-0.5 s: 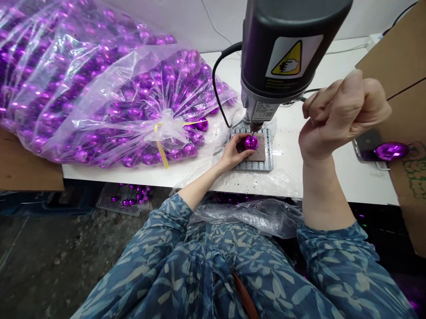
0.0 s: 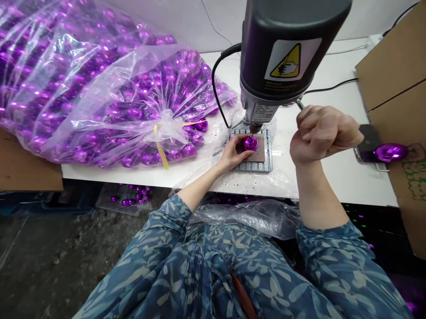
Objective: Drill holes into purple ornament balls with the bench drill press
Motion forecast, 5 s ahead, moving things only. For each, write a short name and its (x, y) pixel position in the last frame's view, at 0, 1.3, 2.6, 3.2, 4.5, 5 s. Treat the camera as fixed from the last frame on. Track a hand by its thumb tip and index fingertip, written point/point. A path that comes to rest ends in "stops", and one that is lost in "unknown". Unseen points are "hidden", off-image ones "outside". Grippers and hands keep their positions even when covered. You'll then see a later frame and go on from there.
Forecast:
purple ornament ball: (202, 126) (202, 126) (234, 139) (243, 139) (251, 144) (251, 143)
drill press feed lever: (300, 105) hidden (312, 92) (311, 90) (311, 95) (309, 94)
left hand: (255, 152)/(249, 137) (224, 182)/(228, 180) (231, 132)/(229, 130) (246, 142)/(241, 131) (258, 152)/(249, 137) (258, 150)/(249, 136)

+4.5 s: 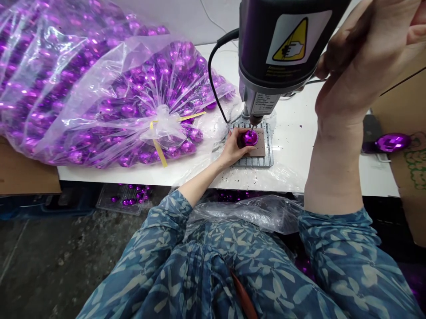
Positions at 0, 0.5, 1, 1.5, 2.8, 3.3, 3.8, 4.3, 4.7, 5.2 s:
purple ornament ball: (250, 138) (250, 138) (251, 138) (251, 138) (242, 150) hidden hidden hidden hidden hidden
purple ornament ball: hidden hidden hidden hidden hidden hidden hidden (208, 129) (229, 141) (235, 135)
drill press feed lever: (315, 81) (313, 81) (311, 81) (302, 91) (319, 76) (318, 69) (327, 55) (323, 59) (320, 73) (318, 71)
left hand: (258, 147)/(248, 131) (258, 144)/(248, 130) (259, 145)/(249, 132) (257, 146)/(250, 132) (249, 160)/(243, 146) (221, 166)/(225, 169) unknown

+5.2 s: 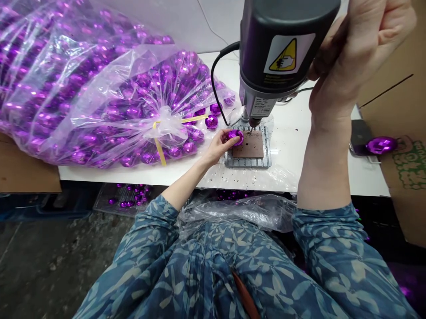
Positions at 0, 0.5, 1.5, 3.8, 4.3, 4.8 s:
purple ornament ball: (236, 137) (243, 136) (249, 140) hidden hidden hidden
purple ornament ball: (212, 122) (212, 122) (212, 122) (212, 122) (213, 113) (219, 133)
drill press feed lever: (309, 80) (306, 83) (299, 90) (307, 85) stops
left hand: (238, 136)/(234, 131) (247, 139)/(245, 126) (254, 150)/(249, 133) (225, 185)/(232, 183) (218, 120)/(215, 110) (220, 130)/(219, 126)

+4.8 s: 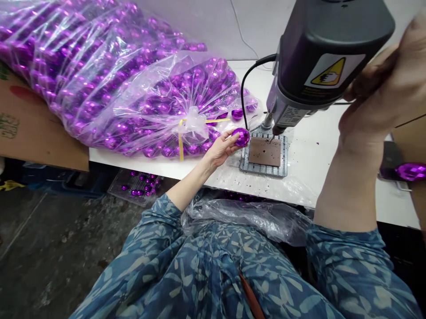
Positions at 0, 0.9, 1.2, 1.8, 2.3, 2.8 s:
purple ornament ball: (241, 137) (266, 145) (268, 148) stops
drill press feed lever: (343, 101) (344, 105) (344, 103) (338, 101) (331, 108) (329, 113)
left hand: (241, 134)/(239, 131) (267, 152)/(264, 139) (271, 157)/(267, 142) stops
right hand: outside/(395, 65) outside/(407, 68) outside/(401, 68) outside/(397, 79) (414, 85)/(361, 115) (378, 115)/(359, 134)

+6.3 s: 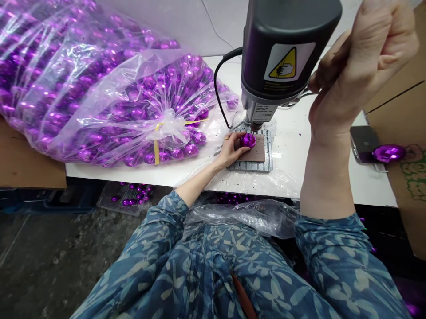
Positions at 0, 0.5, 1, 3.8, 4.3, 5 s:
purple ornament ball: hidden hidden hidden hidden (210, 116) (234, 148)
right hand: outside/(361, 50) outside/(360, 52) (378, 39)/(341, 84) outside/(349, 68) unknown

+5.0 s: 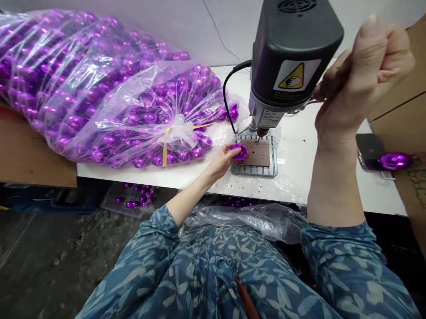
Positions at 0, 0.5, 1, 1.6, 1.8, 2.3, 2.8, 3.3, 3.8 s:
purple ornament ball: (240, 152) (245, 144) (254, 147) (255, 149) (256, 149) (256, 148) (256, 149) (256, 150) (251, 154)
drill press feed lever: (313, 100) (316, 101) (315, 101) (313, 100) (311, 102) (305, 108) (303, 113) (308, 105) (314, 98)
left hand: (240, 147)/(238, 143) (247, 145)/(242, 136) (256, 153)/(252, 139) (260, 158)/(255, 143) (261, 158)/(254, 143) (262, 158)/(255, 144) (262, 158)/(255, 144) (261, 158)/(255, 144) (257, 162)/(249, 147)
right hand: (375, 18)/(356, 69) (381, 20)/(354, 67) (381, 22)/(356, 69) (375, 24)/(353, 71) (373, 35)/(350, 82) (353, 98)/(327, 128) (315, 135)/(325, 106) (361, 55)/(331, 108) outside/(356, 63)

